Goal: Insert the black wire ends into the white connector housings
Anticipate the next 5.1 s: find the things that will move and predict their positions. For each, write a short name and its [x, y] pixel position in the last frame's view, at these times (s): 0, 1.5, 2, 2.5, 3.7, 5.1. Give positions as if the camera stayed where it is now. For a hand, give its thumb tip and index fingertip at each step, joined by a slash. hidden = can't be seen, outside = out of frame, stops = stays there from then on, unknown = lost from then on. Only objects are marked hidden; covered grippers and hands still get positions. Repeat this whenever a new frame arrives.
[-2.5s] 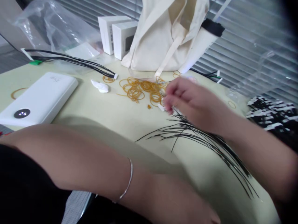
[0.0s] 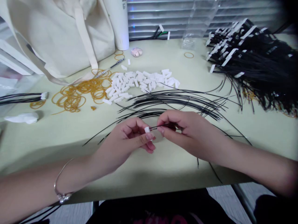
white connector housing: [147, 130] [146, 137] [154, 153] [153, 151] [146, 127] [146, 126]
thin black wire: [155, 128] [193, 153] [174, 131] [177, 140] [214, 167] [220, 173]
thin black wire: hidden hidden [107, 136] [103, 133] [154, 124] [151, 122]
left hand: [157, 137]/[148, 135] [159, 145]/[148, 144] [159, 159]/[153, 156] [159, 157]/[153, 155] [152, 129]/[149, 128] [152, 130]/[148, 130]
right hand: [161, 129]/[160, 132] [158, 132]/[159, 137] [112, 133]/[115, 131] [104, 135]/[107, 130] [160, 124]/[164, 132] [152, 123]/[159, 125]

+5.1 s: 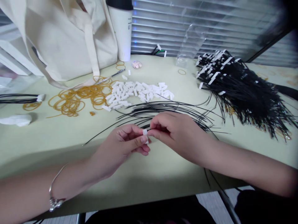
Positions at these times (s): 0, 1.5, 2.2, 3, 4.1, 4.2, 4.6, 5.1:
white connector housing: [145, 134] hidden hidden [159, 178] [158, 191] [159, 194] hidden hidden
thin black wire: [207, 177] hidden outside [201, 147] [172, 205] [168, 206] hidden hidden
thin black wire: [149, 130] hidden outside [196, 162] [166, 204] [165, 206] hidden hidden
right hand: [150, 132]/[156, 133] [162, 101]/[160, 83] [160, 132]/[155, 130] [199, 80]/[191, 83] [161, 100]/[168, 103] [156, 102]/[160, 103] [65, 153]/[46, 137] [45, 164]/[56, 160]

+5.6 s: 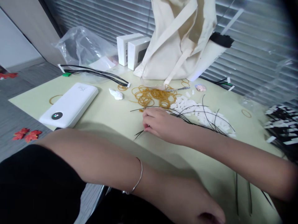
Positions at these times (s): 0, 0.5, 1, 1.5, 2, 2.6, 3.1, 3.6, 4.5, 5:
white connector housing: hidden [220, 220] [205, 142] [209, 147] [207, 145] [207, 144] [206, 145] [206, 145] [203, 147] [205, 148]
thin black wire: hidden outside [253, 180] [222, 147] [221, 146] [220, 144] [220, 146] [220, 145] [217, 147] [217, 147]
thin black wire: hidden outside [246, 183] [219, 155] [215, 153] [216, 151] [215, 154] [215, 155] [210, 154] [211, 155]
thin black wire: [140, 133] [189, 118] [204, 140] [216, 156] [217, 154] [214, 153] [210, 157] [210, 158] [206, 156] [204, 156]
left hand: outside outside [213, 144]/[208, 144] [210, 147]/[210, 146] [213, 146]/[205, 143] [211, 145]/[206, 141] [206, 145]/[209, 143] [209, 146]/[208, 143] [209, 149]/[205, 145] [211, 149]/[207, 146]
right hand: [145, 127]/[146, 127] [165, 72]/[147, 81] unknown

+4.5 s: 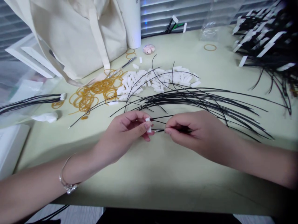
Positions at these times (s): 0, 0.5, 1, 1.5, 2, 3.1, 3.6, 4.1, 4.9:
white connector housing: [149, 125] [150, 125] [150, 126] [150, 126] [152, 128] [170, 212] [152, 157] [155, 153] [160, 148]
thin black wire: [163, 117] [162, 117] [163, 118] [161, 118] [160, 122] [203, 183] [193, 130] [190, 142] [188, 157]
thin black wire: [158, 129] [158, 130] [158, 131] [157, 131] [156, 134] [206, 194] [192, 150] [190, 160] [188, 173]
thin black wire: [161, 131] [160, 132] [159, 132] [159, 132] [158, 135] [206, 198] [192, 152] [190, 159] [187, 167]
left hand: [153, 124]/[152, 121] [154, 124]/[152, 122] [154, 126]/[152, 124] [154, 126]/[152, 124] [157, 129]/[155, 126] unknown
right hand: [169, 133]/[171, 140] [165, 132]/[167, 139] [164, 133]/[170, 143] [165, 133]/[166, 139] [161, 132]/[165, 142] [206, 149]/[187, 127] unknown

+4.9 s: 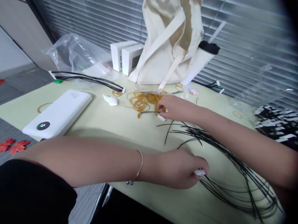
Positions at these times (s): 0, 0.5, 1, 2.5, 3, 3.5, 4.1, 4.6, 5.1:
white connector housing: [200, 172] [199, 172] [202, 175] [199, 149] [201, 149] [201, 150] stops
thin black wire: [233, 192] [234, 193] [244, 195] [248, 178] [212, 152] [212, 153] stops
thin black wire: [230, 204] [231, 204] [241, 209] [243, 188] [220, 169] [223, 173] [227, 176] [227, 177] [214, 167]
thin black wire: [230, 199] [231, 200] [241, 204] [246, 183] [215, 160] stops
thin black wire: [154, 112] [155, 93] hidden [244, 134] [205, 154] [204, 152] [207, 153] [203, 155] [203, 156]
left hand: [197, 177]/[206, 177] [197, 177]/[205, 178] [205, 185]/[209, 181] [207, 157]/[202, 152] [211, 157]/[201, 150] [211, 157]/[201, 151] stops
right hand: [161, 112]/[161, 112] [162, 93]/[163, 95] unknown

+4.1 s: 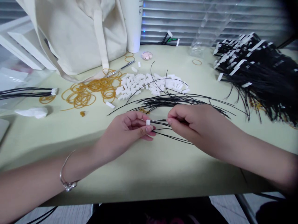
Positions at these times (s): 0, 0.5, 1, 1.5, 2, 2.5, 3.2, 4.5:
white connector housing: [149, 123] [149, 123] [149, 124] [150, 125] [150, 126] [149, 126] [150, 131] [151, 128]
thin black wire: [160, 121] [158, 122] [158, 123] [158, 124] [157, 124] [156, 124] [156, 126] [156, 123]
thin black wire: [175, 138] [175, 138] [162, 134] [161, 135] [161, 136] [160, 135] [165, 139] [167, 137]
thin black wire: [164, 129] [162, 129] [162, 130] [162, 132] [161, 133] [160, 132] [163, 136] [164, 134]
thin black wire: [165, 120] [163, 123] [162, 125] [163, 126] [160, 126] [158, 125] [158, 127] [158, 124]
left hand: [156, 126]/[151, 123] [156, 127]/[151, 125] [156, 129]/[151, 123] [156, 131]/[153, 125] [157, 132]/[152, 125] [156, 132]/[152, 126] [155, 131]/[150, 129] [155, 128]/[153, 126]
right hand: [172, 120]/[176, 128] [168, 124]/[174, 133] [171, 127]/[177, 135] [171, 127]/[178, 136] [168, 127]/[172, 136] [165, 126]/[168, 133] [162, 128]/[163, 135] [163, 125]/[168, 136]

